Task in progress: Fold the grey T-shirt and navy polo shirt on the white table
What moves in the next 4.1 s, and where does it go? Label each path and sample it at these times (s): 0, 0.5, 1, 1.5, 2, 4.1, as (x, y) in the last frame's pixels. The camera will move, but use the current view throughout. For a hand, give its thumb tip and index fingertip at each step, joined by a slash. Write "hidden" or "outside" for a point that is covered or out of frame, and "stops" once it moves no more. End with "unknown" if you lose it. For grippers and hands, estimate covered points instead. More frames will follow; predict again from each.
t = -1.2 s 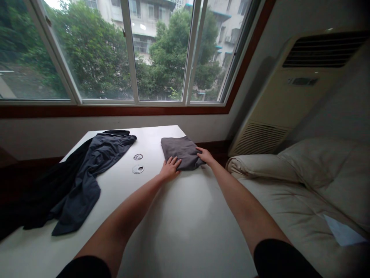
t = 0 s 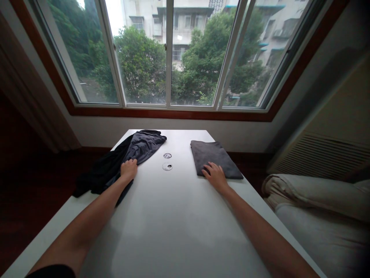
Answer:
navy polo shirt: (135, 155) (161, 200) (165, 229) (163, 230) (156, 234) (151, 162)
left hand: (137, 165)/(137, 166) (181, 234)/(183, 235) (155, 174)/(155, 169) (150, 170)/(149, 176) (143, 204)/(142, 194) (107, 123)/(107, 121)
right hand: (203, 171)/(204, 167) (186, 170)/(184, 170) (182, 172)/(183, 165) (170, 169)/(169, 170) (165, 178)/(161, 177) (205, 117)/(198, 112)

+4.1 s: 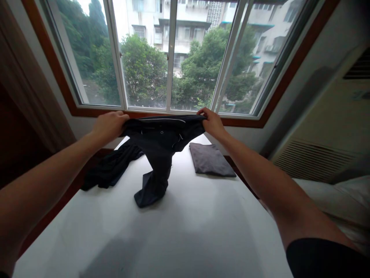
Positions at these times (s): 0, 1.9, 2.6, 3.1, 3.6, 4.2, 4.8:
navy polo shirt: (160, 154) hidden (161, 217) (162, 196) (165, 196) (164, 190) (164, 189)

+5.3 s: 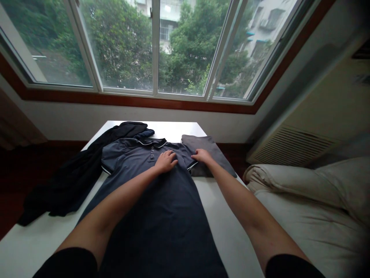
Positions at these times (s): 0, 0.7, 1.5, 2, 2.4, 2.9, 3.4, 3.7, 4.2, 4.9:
navy polo shirt: (151, 205) (152, 203) (154, 202) (153, 203) (157, 205) (154, 204) (144, 209) (136, 208) stops
left hand: (178, 161)/(177, 155) (182, 157)/(181, 151) (184, 154)/(183, 149) (184, 157)/(182, 149) (166, 146)/(168, 144) (156, 152)/(158, 148) (108, 156)/(101, 154) (102, 147)/(99, 149) (110, 141)/(108, 138) (121, 152)/(125, 148)
right hand: (192, 156)/(196, 155) (194, 146)/(199, 145) (194, 148)/(197, 150) (187, 143)/(190, 143) (180, 146)/(176, 148) (168, 154)/(171, 148) (159, 151)/(159, 147) (130, 157)/(132, 149) (115, 160)/(121, 149) (123, 166)/(125, 161)

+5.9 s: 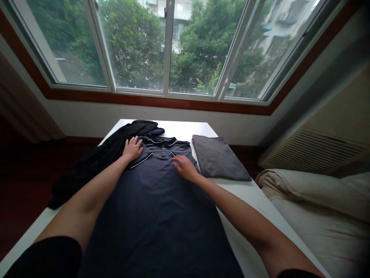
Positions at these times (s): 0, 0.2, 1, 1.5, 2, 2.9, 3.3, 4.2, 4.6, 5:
navy polo shirt: (158, 205) (158, 202) (160, 199) (161, 200) (165, 202) (151, 203) (152, 199) (161, 204) stops
left hand: (143, 147)/(143, 140) (160, 161)/(163, 157) (230, 261)/(237, 262) outside/(243, 273) outside outside outside/(196, 253) (162, 178)/(166, 175) (141, 149)/(144, 147) (145, 146)/(146, 146)
right hand: (173, 163)/(171, 159) (192, 151)/(190, 149) (190, 144)/(188, 142) (191, 144)/(189, 142) (193, 143)/(193, 142) (172, 133)/(172, 133) (173, 143)/(173, 142) (175, 154)/(173, 155) (117, 238)/(114, 233) outside

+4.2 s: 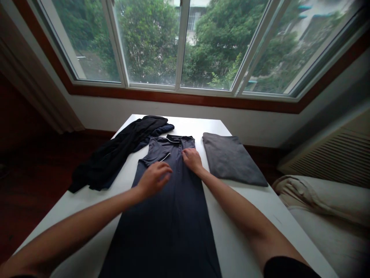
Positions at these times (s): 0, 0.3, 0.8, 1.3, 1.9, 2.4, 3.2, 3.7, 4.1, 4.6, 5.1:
navy polo shirt: (166, 201) (168, 199) (168, 201) (180, 203) (182, 202) (182, 200) (180, 219) (180, 219) (179, 215) (184, 256) (193, 254)
left hand: (169, 176)/(173, 174) (150, 145)/(152, 144) (154, 142)/(155, 142) unknown
right hand: (183, 152)/(182, 153) (123, 228)/(120, 224) outside/(107, 264) outside/(143, 273) outside/(167, 274) (167, 272)/(172, 266) outside/(201, 260) (216, 266)/(201, 257) (206, 272)/(196, 263) outside (220, 207)/(226, 206)

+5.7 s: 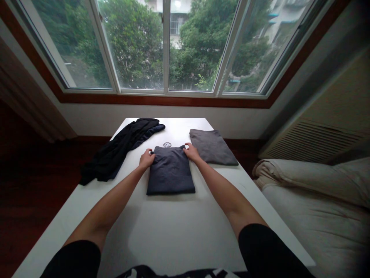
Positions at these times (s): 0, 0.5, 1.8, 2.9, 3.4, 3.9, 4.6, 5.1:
navy polo shirt: (171, 170) (168, 171) (168, 171) (168, 171) (167, 162) (185, 160) (214, 118) (216, 143)
left hand: (155, 155)/(153, 152) (154, 180)/(157, 182) (166, 171)/(170, 164) (153, 195)/(157, 191) (156, 180)/(158, 177) (159, 173)/(157, 176) (205, 93)/(202, 101) (206, 154)/(207, 155)
right hand: (184, 150)/(185, 145) (190, 176)/(186, 176) (173, 170)/(171, 162) (183, 195)/(177, 184) (187, 184)/(181, 181) (209, 172)/(203, 172) (240, 103)/(241, 103) (236, 155)/(233, 155)

